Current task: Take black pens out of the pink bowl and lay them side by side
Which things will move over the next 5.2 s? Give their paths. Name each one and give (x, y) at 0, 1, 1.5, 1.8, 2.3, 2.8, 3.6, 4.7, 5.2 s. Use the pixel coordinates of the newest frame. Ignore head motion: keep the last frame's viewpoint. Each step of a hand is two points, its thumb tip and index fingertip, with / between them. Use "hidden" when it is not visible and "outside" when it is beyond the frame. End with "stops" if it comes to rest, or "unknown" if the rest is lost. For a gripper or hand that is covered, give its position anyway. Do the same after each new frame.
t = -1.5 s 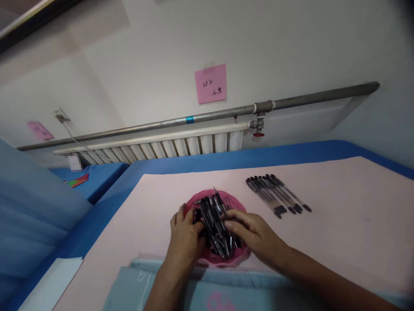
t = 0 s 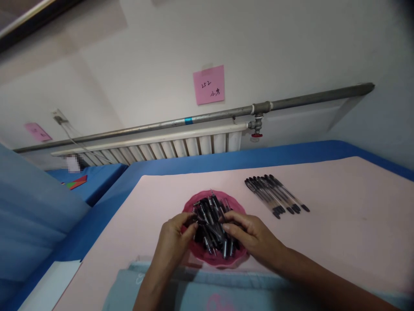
black gel pen: (217, 230) (212, 228) (211, 229) (213, 228) (212, 225) (213, 223) (211, 220) (213, 227) (225, 213)
left hand: (197, 223)/(201, 219) (196, 212)/(195, 210) (196, 212)/(195, 213) (200, 212)/(198, 216) (193, 209)/(190, 212) (191, 208)/(188, 211) (190, 207)/(187, 210) (194, 210)/(192, 215) (196, 213)/(198, 212)
right hand: (224, 225)/(220, 228) (221, 240)/(215, 238) (221, 239)/(216, 237) (220, 236)/(214, 237) (222, 236)/(216, 229) (224, 231)/(221, 230) (224, 230)/(217, 224) (223, 233)/(216, 231) (226, 222)/(225, 223)

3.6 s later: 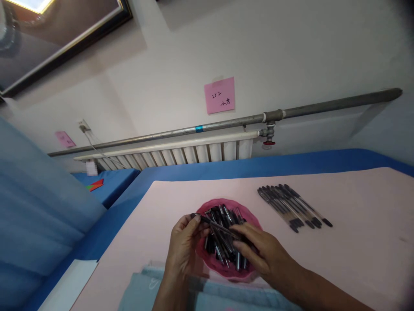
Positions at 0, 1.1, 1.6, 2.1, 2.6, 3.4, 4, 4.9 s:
black gel pen: (223, 229) (226, 236) (238, 222) (238, 223) (236, 222) stops
left hand: (203, 214)/(199, 218) (207, 218)/(204, 222) (208, 221)/(210, 220) (209, 244)/(211, 240) (208, 245)/(211, 239) (204, 232)/(212, 231) (203, 238)/(213, 238) (219, 260)/(229, 245)
right hand: (237, 241)/(229, 234) (236, 244)/(229, 241) (240, 233)/(238, 233) (240, 235)/(237, 234) (239, 236)/(236, 235) (242, 229)/(235, 231) (242, 230)/(233, 228) (241, 232)/(231, 229)

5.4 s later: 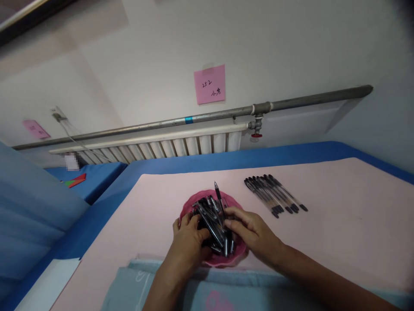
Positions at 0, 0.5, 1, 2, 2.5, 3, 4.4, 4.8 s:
black gel pen: (223, 209) (221, 209) (223, 213) (244, 188) (256, 196) (255, 190) stops
left hand: (209, 251)/(215, 238) (196, 224)/(196, 223) (179, 210)/(180, 205) (197, 219)/(201, 210) (202, 222)/(205, 214) (201, 220)/(203, 215) (179, 205)/(175, 206) (173, 203)/(170, 204)
right hand: (226, 220)/(219, 218) (226, 220)/(219, 219) (229, 216)/(218, 211) (254, 196)/(250, 196) (265, 202)/(263, 205) (262, 194)/(262, 200) (221, 229)/(212, 226) (221, 233)/(212, 229)

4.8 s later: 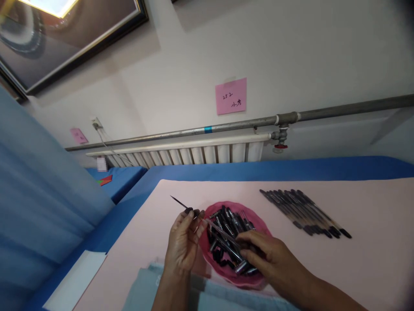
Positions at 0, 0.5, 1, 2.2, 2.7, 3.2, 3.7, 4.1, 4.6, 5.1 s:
black gel pen with clear barrel: (226, 235) (224, 237) (223, 236) (224, 235) (232, 241) (242, 241) (243, 224) (262, 221) (261, 222) (260, 225)
thin black ink refill: (184, 206) (182, 205) (181, 205) (182, 207) (203, 211) hidden hidden hidden hidden hidden
left hand: (193, 211)/(190, 212) (193, 211)/(189, 212) (193, 211)/(189, 213) (195, 212)/(190, 215) (217, 219)/(213, 219) (225, 235)/(225, 232) (225, 254)/(224, 259) (235, 242)/(234, 237) (242, 246)/(243, 244) (246, 251)/(245, 249)
right hand: (243, 249)/(233, 244) (244, 250)/(234, 246) (244, 250)/(234, 246) (243, 249)/(235, 247) (246, 252)/(233, 248) (248, 253)/(243, 251) (244, 244)/(242, 243) (252, 233)/(251, 230) (253, 232)/(252, 230) (251, 238)/(249, 233)

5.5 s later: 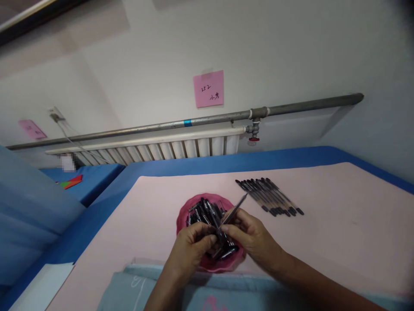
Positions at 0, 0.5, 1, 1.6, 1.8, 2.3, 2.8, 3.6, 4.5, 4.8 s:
left hand: (219, 235)/(218, 234) (219, 235)/(218, 235) (219, 234)/(218, 235) (218, 234)/(217, 234) (218, 236)/(217, 235) (216, 235)/(217, 234) (217, 238)/(217, 236) (188, 218)/(193, 217) (200, 240)/(202, 233) (200, 236)/(202, 232)
right hand: (222, 225)/(224, 223) (221, 224)/(221, 221) (222, 223)/(221, 224) (221, 223)/(221, 222) (221, 223)/(222, 224) (222, 223)/(221, 224) (221, 222)/(224, 226) (224, 216)/(226, 221) (222, 220)/(223, 223) (220, 222)/(222, 226)

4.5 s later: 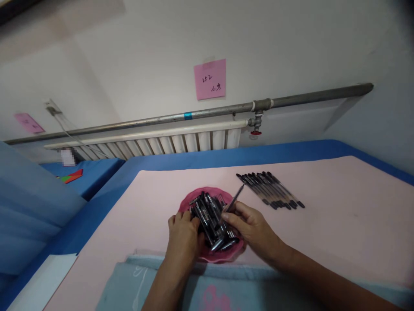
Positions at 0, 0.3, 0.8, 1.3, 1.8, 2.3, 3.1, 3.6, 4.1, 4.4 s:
black gel pen with clear barrel: (232, 204) (231, 204) (220, 211) (208, 225) (210, 226) (212, 225) (215, 223) (229, 204) (229, 207) (227, 208)
left hand: (201, 232)/(202, 226) (201, 228)/(203, 225) (194, 210)/(194, 205) (187, 204)/(186, 205) (195, 207)/(194, 208) (202, 208)/(200, 209) (206, 211)/(206, 209) (181, 204)/(184, 202) (186, 208)/(191, 208) (195, 219)/(205, 219)
right hand: (222, 213)/(223, 216) (221, 215)/(223, 219) (218, 225)/(220, 233) (213, 234)/(209, 237) (214, 233)/(210, 235) (215, 231)/(214, 238) (215, 227)/(213, 234) (226, 208)/(227, 214) (227, 208)/(226, 216) (226, 208)/(226, 219)

